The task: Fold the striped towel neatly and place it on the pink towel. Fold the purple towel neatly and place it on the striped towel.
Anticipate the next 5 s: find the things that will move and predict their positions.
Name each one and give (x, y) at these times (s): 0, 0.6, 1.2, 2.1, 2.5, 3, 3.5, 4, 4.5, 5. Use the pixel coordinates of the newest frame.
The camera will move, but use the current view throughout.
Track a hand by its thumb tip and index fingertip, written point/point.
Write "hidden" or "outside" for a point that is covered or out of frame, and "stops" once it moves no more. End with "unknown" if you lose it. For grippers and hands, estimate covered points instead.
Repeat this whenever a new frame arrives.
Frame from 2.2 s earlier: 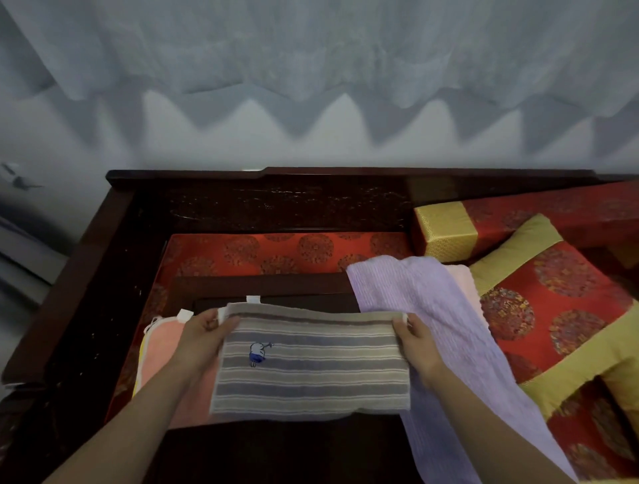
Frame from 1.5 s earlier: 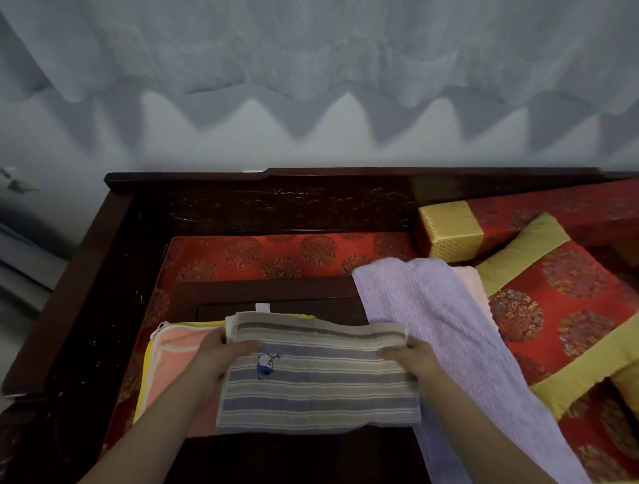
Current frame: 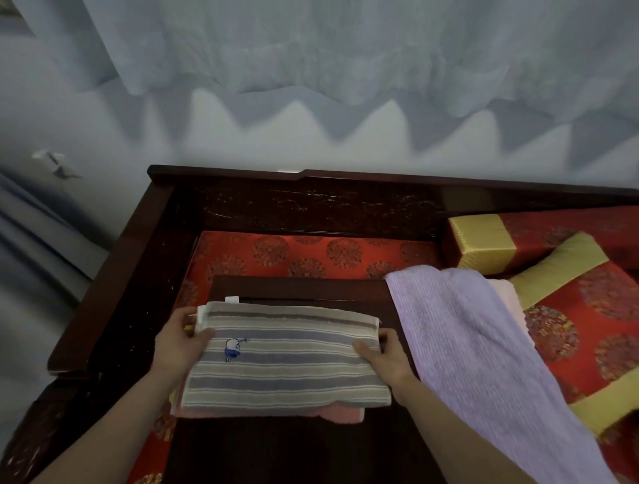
grey striped towel: (287, 357) (279, 356) (269, 366) stops
purple towel: (479, 367) (479, 367) (479, 367) (490, 370) (499, 372) (516, 304) outside (454, 397) (438, 300) (388, 387)
left hand: (215, 331)/(199, 313) (207, 334)/(201, 333) (352, 380)/(337, 336) (441, 331)/(421, 340) (427, 313)/(428, 314) (497, 218)/(489, 220) (522, 132)/(508, 126) (437, 156)/(428, 144) (202, 102)/(220, 109) (285, 479)/(285, 482)
right hand: (352, 343)/(369, 339) (354, 340)/(357, 337) (441, 343)/(451, 332) (494, 332)/(494, 324) (485, 336)/(492, 318) (487, 235)/(463, 194) (513, 248)/(451, 218) (415, 337)/(386, 307) (575, 219)/(611, 239) (508, 451)/(490, 454)

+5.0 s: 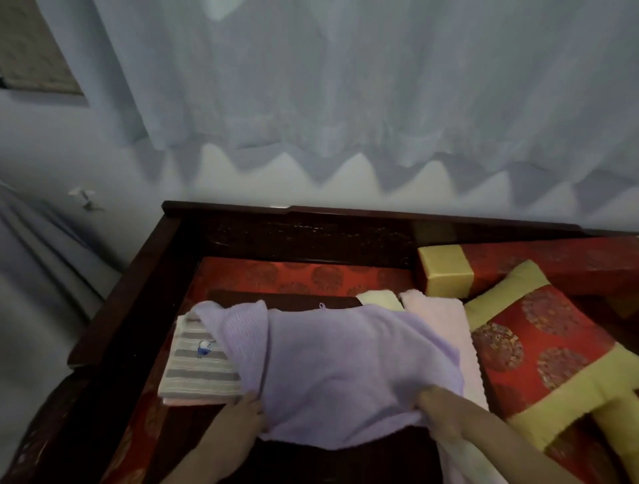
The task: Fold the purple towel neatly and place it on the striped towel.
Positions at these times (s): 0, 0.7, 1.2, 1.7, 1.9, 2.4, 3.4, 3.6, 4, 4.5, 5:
purple towel: (334, 369) (328, 363) (320, 362) (322, 373) (323, 375) (295, 358) (278, 369) (278, 369) (279, 367) (276, 310) (319, 230)
left hand: (252, 445)/(252, 448) (241, 329)/(234, 327) (334, 305)/(338, 312) (335, 330)/(347, 329) (346, 345)/(351, 339) (244, 337)/(254, 335) (194, 379)/(200, 369) (194, 380)/(201, 370) (198, 368)/(203, 364) (195, 277)/(195, 274) (206, 210)/(203, 209)
right hand: (433, 428)/(418, 430) (461, 387)/(471, 383) (374, 330)/(361, 321) (345, 325)/(349, 320) (345, 330)/(351, 325) (348, 370)/(349, 368) (299, 290)/(301, 291) (300, 309)/(304, 310) (314, 310)/(319, 312) (358, 235)/(359, 228) (425, 208)/(418, 204)

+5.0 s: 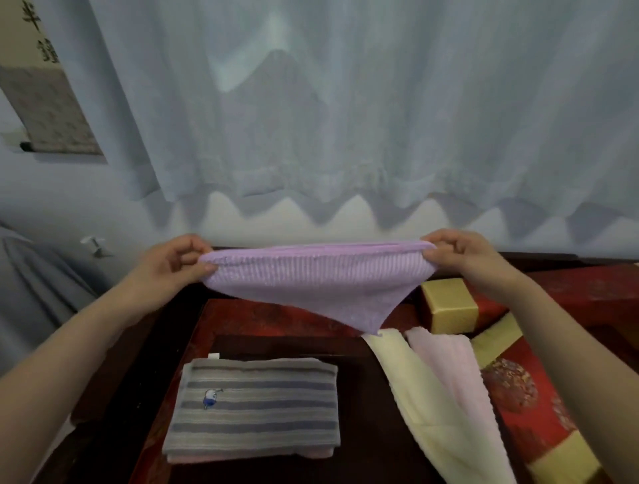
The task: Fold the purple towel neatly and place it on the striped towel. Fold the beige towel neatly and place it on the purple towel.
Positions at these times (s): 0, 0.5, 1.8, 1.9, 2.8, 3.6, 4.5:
purple towel: (324, 279) (307, 412) (300, 396) (286, 402) (259, 418) (219, 402) (219, 402)
beige towel: (429, 414) (429, 414) (429, 414) (429, 414) (429, 414) (431, 415) (417, 423)
left hand: (218, 266)/(215, 265) (234, 398)/(230, 400) (241, 342)/(235, 346) (221, 348)/(217, 349) (229, 346)/(226, 329) (400, 373)/(393, 375) (357, 389)/(356, 355)
right hand: (424, 255)/(417, 251) (395, 407)/(393, 404) (353, 349)/(355, 343) (344, 351)/(345, 341) (346, 370)/(351, 362) (441, 413)/(444, 402) (428, 382)/(429, 387)

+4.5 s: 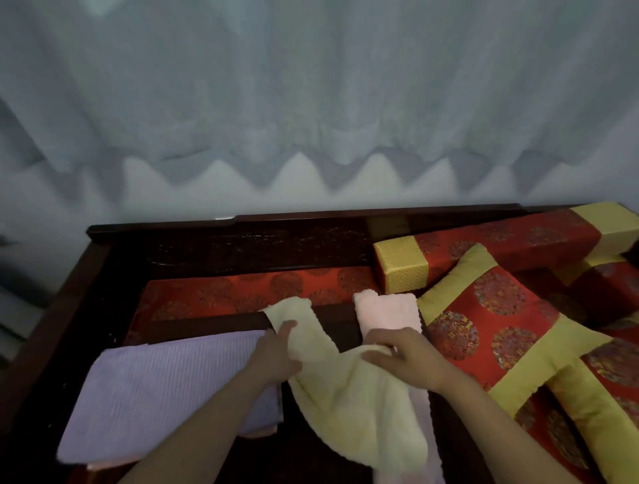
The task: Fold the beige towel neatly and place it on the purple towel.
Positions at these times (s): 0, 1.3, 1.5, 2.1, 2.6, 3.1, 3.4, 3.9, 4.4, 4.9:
beige towel: (349, 394) (271, 411) (255, 412) (240, 380) (233, 376) (231, 381) (197, 381) (191, 396) (207, 396) (215, 380)
left hand: (296, 364)/(296, 327) (174, 452)/(187, 456) (162, 453)/(191, 454) (247, 311)/(242, 313) (238, 330)/(230, 322) (186, 319)/(179, 324) (202, 318)/(202, 314) (172, 340)/(194, 330) (118, 390)/(123, 404) (118, 414)/(117, 423)

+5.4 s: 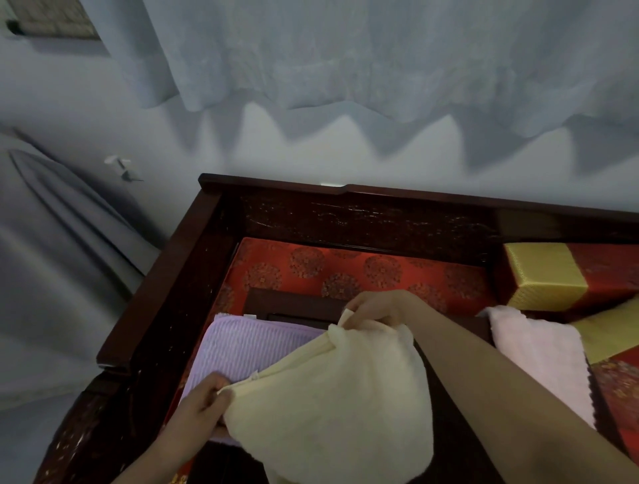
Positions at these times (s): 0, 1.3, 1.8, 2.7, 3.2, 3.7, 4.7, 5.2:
beige towel: (339, 404) (364, 368) (408, 280) (336, 373) (332, 377) (335, 369) (299, 390) (298, 391)
left hand: (229, 393)/(226, 405) (210, 264)/(222, 269) (117, 241)/(152, 237) (246, 311)/(252, 306) (262, 327)/(260, 335) (266, 316)/(277, 305) (222, 378)/(211, 324) (294, 344)/(298, 319)
right hand: (343, 332)/(340, 330) (503, 241)/(509, 207) outside (424, 333)/(427, 348) (402, 344)/(410, 344) (409, 349)/(412, 354) (374, 382)/(393, 344) (482, 386)/(488, 374)

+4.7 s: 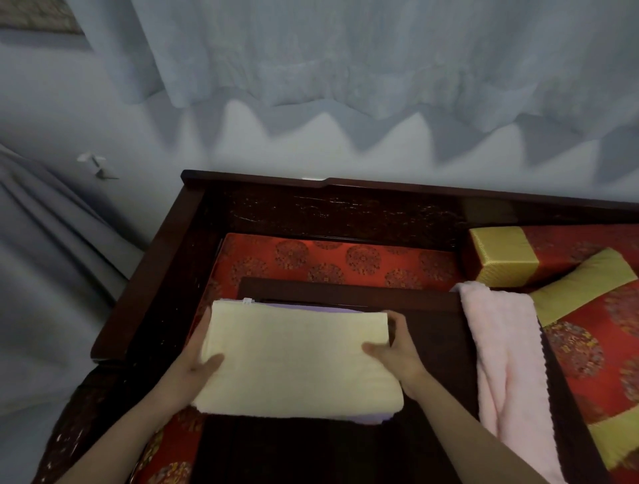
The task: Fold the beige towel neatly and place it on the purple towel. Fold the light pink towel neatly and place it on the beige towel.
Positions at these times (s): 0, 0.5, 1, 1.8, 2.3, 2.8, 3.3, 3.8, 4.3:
light pink scalloped towel: (513, 379) (513, 379) (513, 423) (546, 432) (503, 385) (509, 398) (516, 432) (521, 389) (510, 408)
left hand: (227, 354)/(213, 307) (294, 316)/(297, 294) (477, 417)/(462, 408) (534, 362)/(518, 360) (431, 356)/(427, 341) (481, 473)/(507, 459) (453, 438)/(458, 457) (444, 404)/(461, 418) (467, 450)/(469, 457)
right hand: (364, 349)/(379, 315) (454, 346)/(459, 336) (537, 398)/(545, 392) (564, 398)/(556, 388) (551, 367)/(573, 381) (567, 413)/(552, 379) (571, 478)/(551, 455) (530, 429)/(508, 414) (541, 474)/(548, 480)

